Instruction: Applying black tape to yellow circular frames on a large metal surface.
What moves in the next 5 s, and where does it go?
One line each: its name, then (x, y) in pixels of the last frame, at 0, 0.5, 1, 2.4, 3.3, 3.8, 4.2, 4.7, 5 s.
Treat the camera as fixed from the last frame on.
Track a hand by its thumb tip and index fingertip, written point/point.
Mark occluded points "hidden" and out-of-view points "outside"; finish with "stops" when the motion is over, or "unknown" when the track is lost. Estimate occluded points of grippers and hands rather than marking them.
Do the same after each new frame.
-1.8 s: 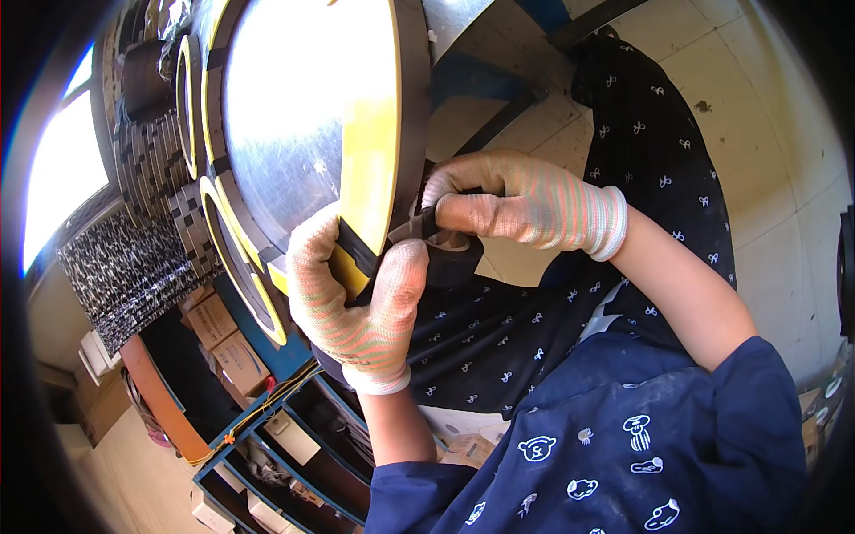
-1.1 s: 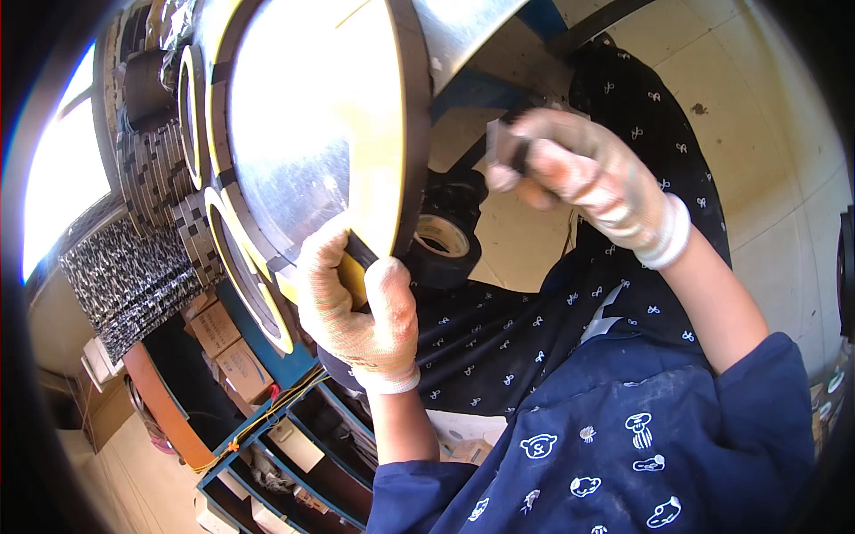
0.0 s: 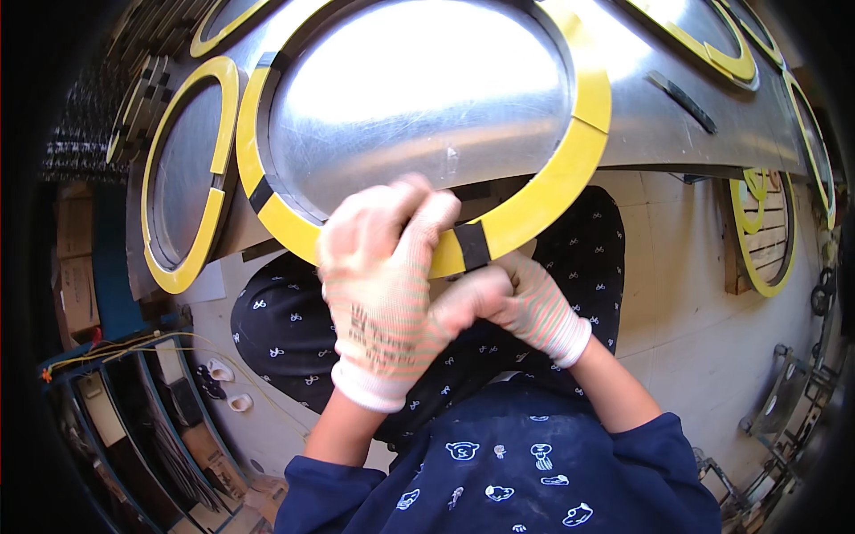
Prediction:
yellow ring frame with several black tape bands: (422, 113) (416, 139) (407, 184) (410, 146) (419, 110) stops
roll of black tape: hidden (477, 221) (448, 269) (439, 357) (442, 274) hidden hidden hidden (467, 362)
black utility knife: (683, 101) (683, 101) (683, 101) (683, 101) (678, 82) (472, 282) (476, 297) (472, 263) (688, 174)
left hand: (471, 282)/(436, 224) (427, 280)/(429, 245) (395, 341)/(403, 304) (383, 270)/(396, 240) (491, 287)/(451, 221) (490, 271)/(459, 224) (493, 271)/(468, 224) (494, 248)/(469, 221) (501, 384)/(500, 300)
right hand: (463, 296)/(457, 265) (476, 281)/(459, 236) (463, 319)/(436, 284) (413, 314)/(385, 313) (685, 100)/(693, 87) (494, 304)/(480, 310) (499, 311)/(481, 323) (489, 279)/(470, 285) (695, 182)/(679, 190)

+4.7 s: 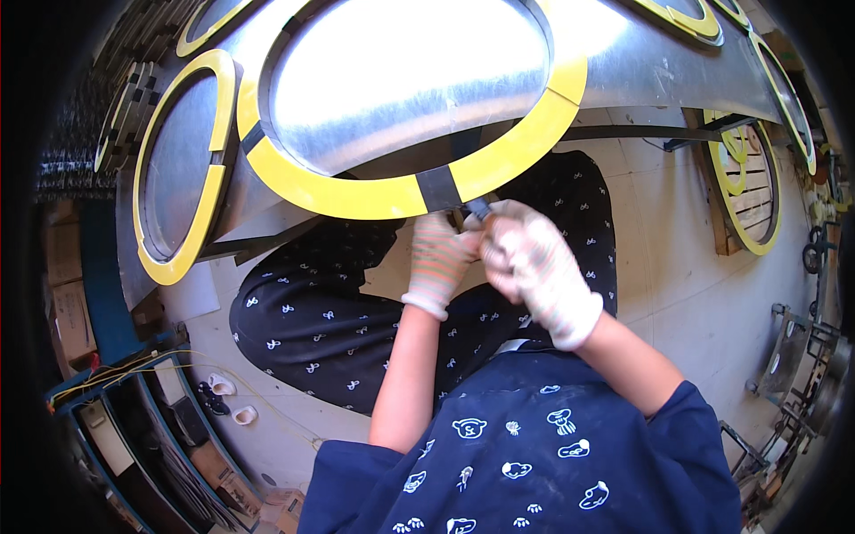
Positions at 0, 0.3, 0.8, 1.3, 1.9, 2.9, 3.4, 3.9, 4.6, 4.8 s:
yellow ring frame with several black tape bands: (410, 83) (410, 83) (410, 83) (407, 76) (419, 74) (419, 59) stops
roll of black tape: hidden (486, 310) (450, 231) (544, 11) (533, 108) (586, 270) (561, 279) (586, 278) (524, 288) (500, 271)
black utility knife: (478, 211) (668, 118) (663, 56) stops
left hand: (493, 208)/(465, 187) (519, 333)/(507, 251) (488, 234)/(460, 173) (568, 138)/(529, 89) (477, 197)/(454, 142) (552, 356)/(536, 318) (515, 302)/(530, 311) (606, 353)/(551, 189) (495, 211)/(488, 194) (466, 157)/(464, 142)
right hand: (498, 220)/(478, 234) (675, 121)/(661, 134) (586, 313)/(569, 275) (578, 76)/(561, 36) (519, 187)/(507, 132) (576, 341)/(571, 278) (576, 346)/(567, 286) (587, 342)/(617, 288) (508, 353)/(517, 320) (500, 338)/(489, 314)

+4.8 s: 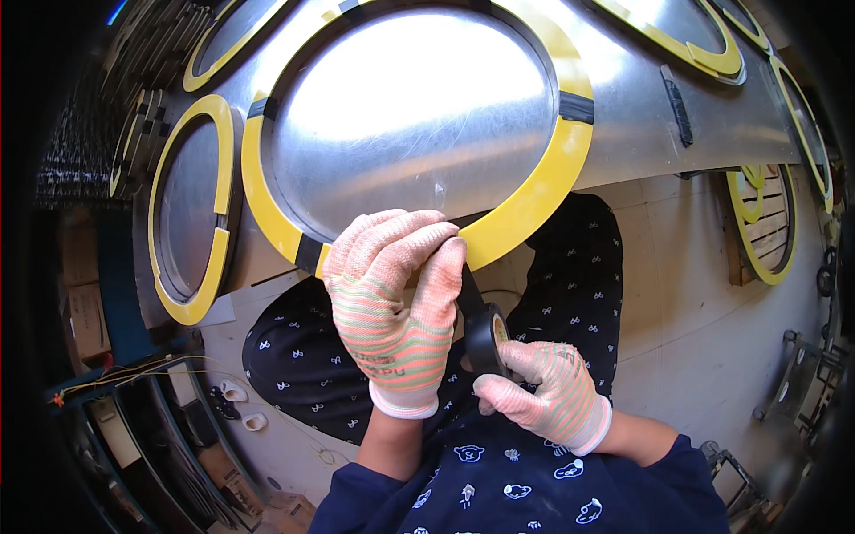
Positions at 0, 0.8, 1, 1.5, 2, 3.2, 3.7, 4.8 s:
yellow ring frame with several black tape bands: (417, 128) (424, 151) (415, 150) (403, 164) (414, 177) (416, 211) (407, 188) (410, 151)
roll of black tape: (486, 342) (492, 345) (493, 341) (495, 331) (496, 322) (457, 274) (409, 293) (469, 340)
left hand: (449, 248)/(445, 237) (498, 298)/(448, 232) (498, 298)/(453, 243) (441, 362)/(389, 280) (450, 353)/(420, 301) (392, 335)/(406, 318) (405, 320)/(414, 293) (376, 266)/(390, 247)
right hand: (482, 402)/(471, 383) (470, 360)/(476, 338) (472, 351)/(471, 329) (476, 368)/(461, 338) (470, 339)/(469, 342) (476, 316)/(457, 279) (432, 258)/(418, 265) (462, 394)/(466, 364)

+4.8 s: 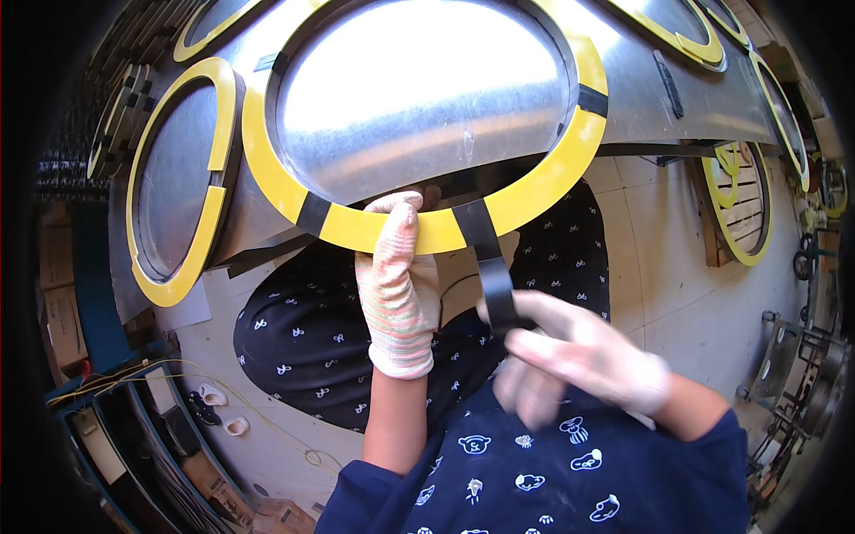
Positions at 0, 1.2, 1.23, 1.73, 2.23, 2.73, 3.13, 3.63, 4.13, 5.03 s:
yellow ring frame with several black tape bands: (423, 113) (426, 91) (426, 91) (426, 91) (426, 91) (432, 82) (441, 117) hidden (117, 287) (131, 243)
yellow ring frame with a gap between segments: (183, 180) (183, 180) (183, 180) (183, 180) (183, 180) (183, 180) (183, 180) (190, 179) (272, 127) (335, 83)
roll of black tape: (497, 295) hidden hidden (467, 266) (506, 243) outside (613, 30) (207, 223) (368, 147) (385, 211)
black utility knife: (668, 84) (517, 280) (519, 271) (542, 234) (649, 78) stops
left hand: (398, 219)/(409, 203) (497, 231)/(477, 189) (497, 232)/(479, 191) (494, 278)/(478, 236) (525, 261)/(506, 206) (388, 187)/(415, 179) (290, 291)/(306, 274) unknown
right hand: (503, 347)/(489, 325) (550, 290)/(530, 291) (552, 284)/(531, 285) (580, 226)/(555, 230) (667, 213)/(660, 205) (532, 22)/outside (579, 66)/(588, 23) (247, 244)/(212, 214) (391, 190)/(367, 155) (420, 224)/(386, 191)

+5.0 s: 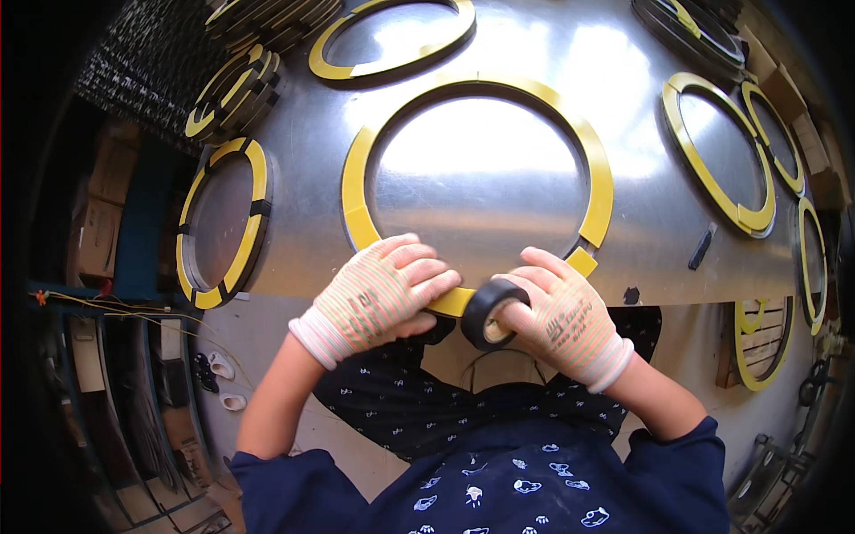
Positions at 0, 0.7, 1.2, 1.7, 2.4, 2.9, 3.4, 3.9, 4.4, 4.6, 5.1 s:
yellow ring frame with a gap between segments: (477, 191) (529, 221) (541, 233) (541, 233) (541, 233) (541, 233) (550, 241) (539, 243) (528, 242) (528, 249) (532, 267)
roll of black tape: (494, 315) (652, 335) (608, 412) (599, 412) (556, 408) (540, 376) (542, 384) (546, 364) (550, 342) (552, 329) (549, 333)
left hand: (425, 327)/(450, 278) (517, 353)/(542, 306) (586, 476)/(601, 433) (560, 440)/(580, 430) (555, 419)/(548, 419) (559, 322)/(550, 315) (537, 369)/(539, 316) (553, 371)/(539, 317) (507, 371)/(503, 333) (499, 371)/(509, 323) (508, 343)/(517, 342)
right hand: (513, 329)/(503, 306) (607, 382)/(612, 336) (562, 445)/(578, 422) (564, 445)/(576, 420) (527, 454)/(545, 430) (536, 420)/(534, 406) (534, 399)/(536, 380) (573, 375)/(562, 320) (568, 363)/(564, 319) (574, 374)/(570, 333) (569, 389)/(559, 343)

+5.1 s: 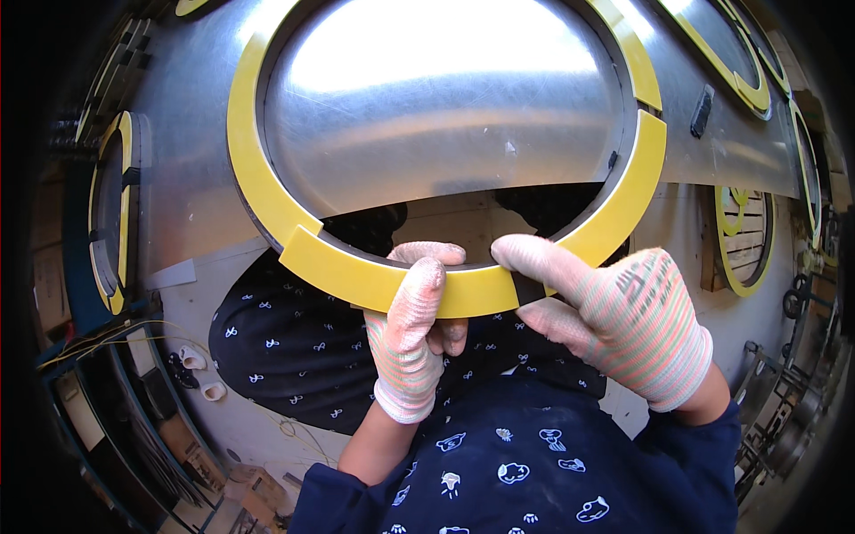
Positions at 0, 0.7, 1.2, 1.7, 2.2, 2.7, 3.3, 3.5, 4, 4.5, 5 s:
yellow ring frame with a gap between segments: (445, 133) (438, 171) (426, 166) (427, 145) (418, 163) (419, 155) (429, 157) (422, 122) (430, 111) (421, 92) (421, 92)
roll of black tape: (499, 238) (497, 245) (487, 232) (559, 428) (495, 237) (528, 378) (473, 240) (511, 350) (464, 303) hidden hidden
black utility knife: (701, 111) (701, 111) (701, 111) (701, 111) (701, 111) (701, 111) (701, 111) (701, 111) (701, 111) (704, 90) (500, 279)
left hand: (428, 264)/(449, 259) (413, 292)/(431, 282) (407, 293)/(418, 274) (391, 276)/(420, 260) (397, 299)/(418, 284) (387, 292)/(414, 268) (365, 297)/(403, 281) (348, 248)/(375, 226) (509, 318)/(469, 222) (504, 265)/(470, 202) (509, 261)/(476, 209)
right hand: (544, 323)/(515, 252) (493, 298)/(480, 268) (619, 346)/(566, 338) (534, 413)/(493, 372) (569, 302)/(548, 269) (522, 389)/(504, 341) (567, 199)/(472, 267) (500, 368)/(474, 354) (694, 183)/(683, 185) (695, 112)/(707, 99) (538, 310)/(518, 308)

